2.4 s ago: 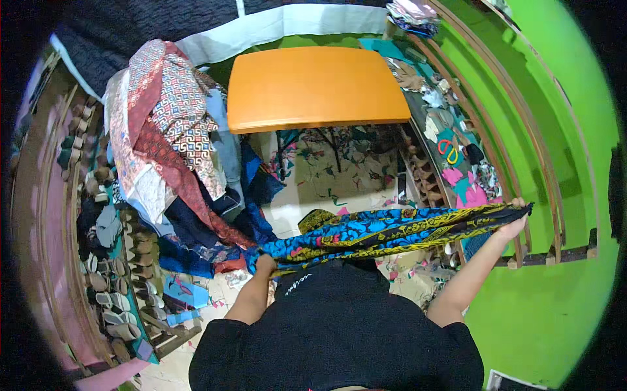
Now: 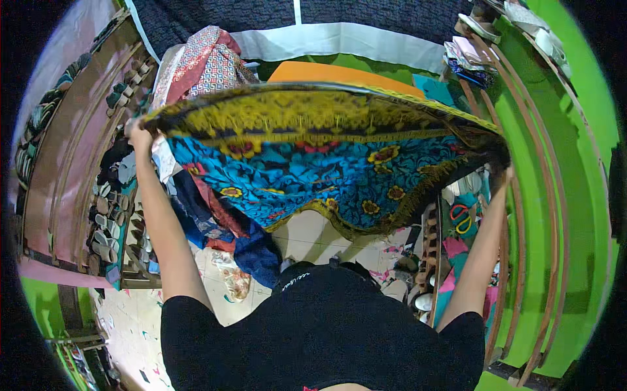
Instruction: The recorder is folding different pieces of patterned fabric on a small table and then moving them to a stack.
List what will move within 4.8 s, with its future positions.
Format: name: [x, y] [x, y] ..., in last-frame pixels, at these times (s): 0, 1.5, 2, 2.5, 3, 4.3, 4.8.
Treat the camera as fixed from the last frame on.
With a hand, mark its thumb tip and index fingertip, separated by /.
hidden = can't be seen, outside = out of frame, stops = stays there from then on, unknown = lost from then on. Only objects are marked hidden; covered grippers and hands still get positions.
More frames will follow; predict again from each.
blue floral fabric with yellow border: [318, 161] [328, 250] [340, 205] [358, 173] [353, 166] [335, 135] [325, 100]
left hand: [139, 136]/[140, 130] [261, 118]/[265, 106] [336, 101]/[337, 91] [351, 230]/[343, 206] [265, 212]/[262, 200] [241, 98]/[243, 91] [273, 38]/[274, 35]
right hand: [497, 154]/[497, 147] [439, 110]/[426, 121] [345, 97]/[342, 91] [375, 74]/[371, 90] [442, 84]/[439, 101] [434, 120]/[434, 113] [409, 81]/[406, 77]

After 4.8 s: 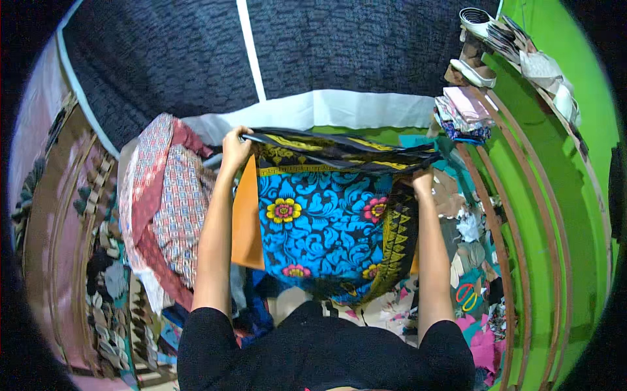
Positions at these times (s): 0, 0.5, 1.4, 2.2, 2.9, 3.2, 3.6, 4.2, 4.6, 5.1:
blue floral fabric with yellow border: [333, 215] [338, 181] [332, 216] [334, 217] [328, 227] [331, 244] [338, 277] [359, 350] [360, 377] [349, 249]
left hand: [257, 134]/[259, 129] [305, 105]/[299, 82] [278, 261]/[273, 260] [268, 243]/[264, 243] [281, 296]/[281, 294] [279, 311]/[275, 306] [275, 339]/[279, 334] outside/[251, 376] outside [224, 276]/[217, 252]
right hand: [430, 165]/[426, 159] [385, 129]/[403, 118] [387, 261]/[400, 258] [386, 259]/[410, 249] [366, 296]/[370, 290] [379, 302]/[381, 300] [398, 328]/[404, 324] [447, 363]/[446, 335] [488, 385]/[461, 370] [448, 267]/[442, 257]

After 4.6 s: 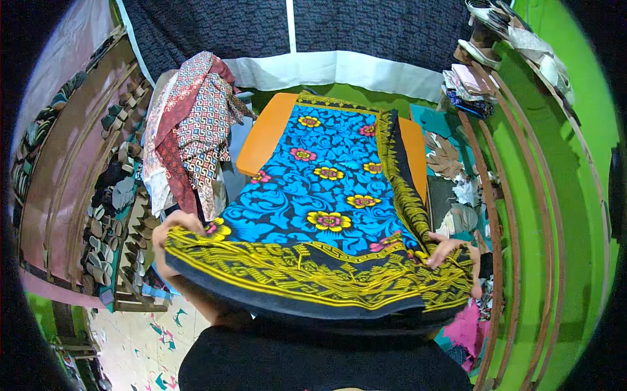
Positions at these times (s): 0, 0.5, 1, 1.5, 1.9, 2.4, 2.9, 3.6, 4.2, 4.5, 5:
blue floral fabric with yellow border: [328, 200] [336, 128] [335, 148] [330, 146] [336, 146] [335, 146] [336, 154] [339, 151] [339, 161] [340, 158] [338, 154]
left hand: [191, 252]/[196, 237] [236, 130]/[236, 115] [307, 111]/[301, 104] [297, 114]/[292, 108] [296, 159]/[283, 149] [277, 184]/[271, 187] [250, 180]/[245, 175] [301, 134]/[290, 126] [289, 142]/[279, 138] [289, 145]/[281, 143] [290, 151]/[276, 150]
right hand: [474, 298]/[440, 265] [426, 174]/[421, 167] [374, 122]/[391, 118] [379, 123]/[389, 118] [381, 169]/[400, 165] [383, 192]/[396, 197] [409, 187]/[414, 177] [370, 146]/[380, 137] [370, 148]/[372, 140] [372, 136]/[374, 133] [343, 144]/[351, 131]

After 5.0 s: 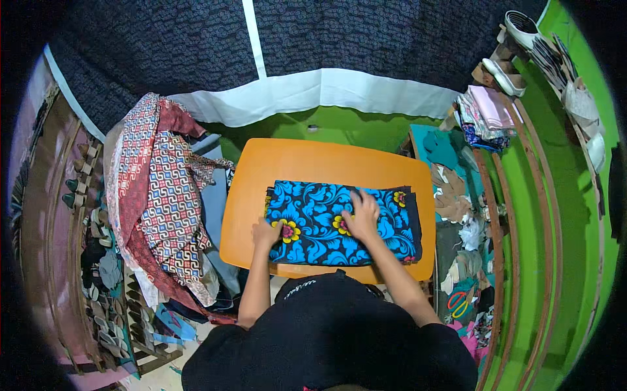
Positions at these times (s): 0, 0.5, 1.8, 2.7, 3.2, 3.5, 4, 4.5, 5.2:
blue floral fabric with yellow border: [340, 224] [340, 224] [363, 150] [346, 207] [341, 187] [342, 191] [341, 210] [337, 210] [352, 208]
left hand: [282, 222]/[263, 218] [277, 231]/[268, 229] [347, 201]/[361, 198] [303, 226]/[323, 219] [296, 197]/[298, 197] [302, 199]/[299, 203] [315, 215]/[297, 200] [315, 196]/[302, 191] [325, 203]/[337, 200]
right hand: [346, 213]/[355, 195] [334, 227]/[340, 206] [398, 130]/[390, 123] [385, 232]/[366, 222] [366, 201]/[369, 204] [369, 211]/[369, 218] [364, 228]/[380, 215] [340, 226]/[347, 206] [370, 233]/[394, 225]

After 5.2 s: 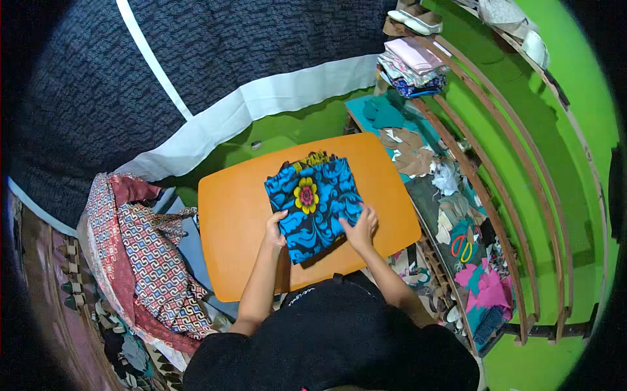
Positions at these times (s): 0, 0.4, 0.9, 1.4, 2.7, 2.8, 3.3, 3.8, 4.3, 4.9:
blue floral fabric with yellow border: [315, 205] [346, 209] [343, 208] [336, 211] [415, 122] [442, 107] [420, 70] [428, 53] [418, 50] [418, 50]
left hand: [286, 213]/[297, 204] [320, 223]/[323, 217] [318, 217]/[316, 213] [325, 212]/[317, 209] [391, 128]/[379, 118] [408, 82]/[404, 75] [405, 82]/[405, 71] [406, 83]/[412, 75] [409, 91]/[411, 78] [294, 260]/[290, 253]
right hand: [342, 221]/[362, 204] [361, 223]/[368, 218] [361, 222]/[374, 205] [337, 222]/[328, 216] [410, 149]/[403, 147] [441, 122]/[434, 121] [413, 70]/[404, 73] [421, 54]/[419, 62] [419, 67]/[423, 58] [328, 209]/[322, 198]

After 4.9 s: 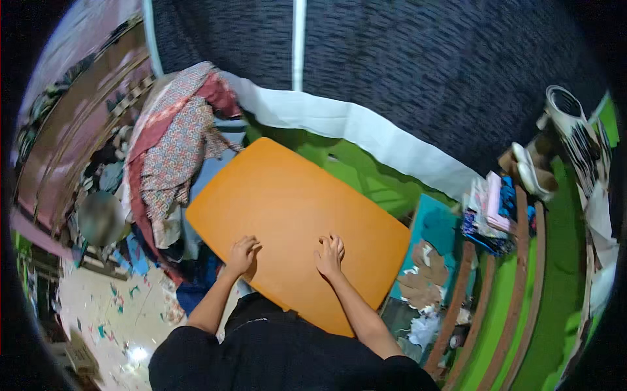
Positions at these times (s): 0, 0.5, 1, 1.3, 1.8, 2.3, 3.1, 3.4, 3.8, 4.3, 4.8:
red-bordered geometric patterned fabric: [176, 142] [176, 142] [173, 145] [175, 155] [193, 154] [234, 166] [360, 163] [372, 187] [354, 210] [320, 222] [280, 226]
left hand: [254, 253]/[258, 245] [177, 199]/[175, 191] [138, 164]/[138, 165] [179, 193]/[180, 191] [167, 186]/[151, 175] [167, 161]/[178, 157] [332, 24]/[354, 20] [279, 67]/[295, 60] [260, 202]/[265, 204] [301, 236]/[307, 241] [230, 215]/[243, 214]
right hand: [316, 251]/[321, 239] [220, 224]/[223, 210] [216, 217]/[218, 207] [202, 167]/[200, 172] [258, 165]/[256, 168] [331, 239]/[332, 233] [402, 332]/[401, 312] [393, 318]/[388, 306] [352, 283]/[351, 278] [268, 294]/[269, 276] [289, 293]/[300, 288]

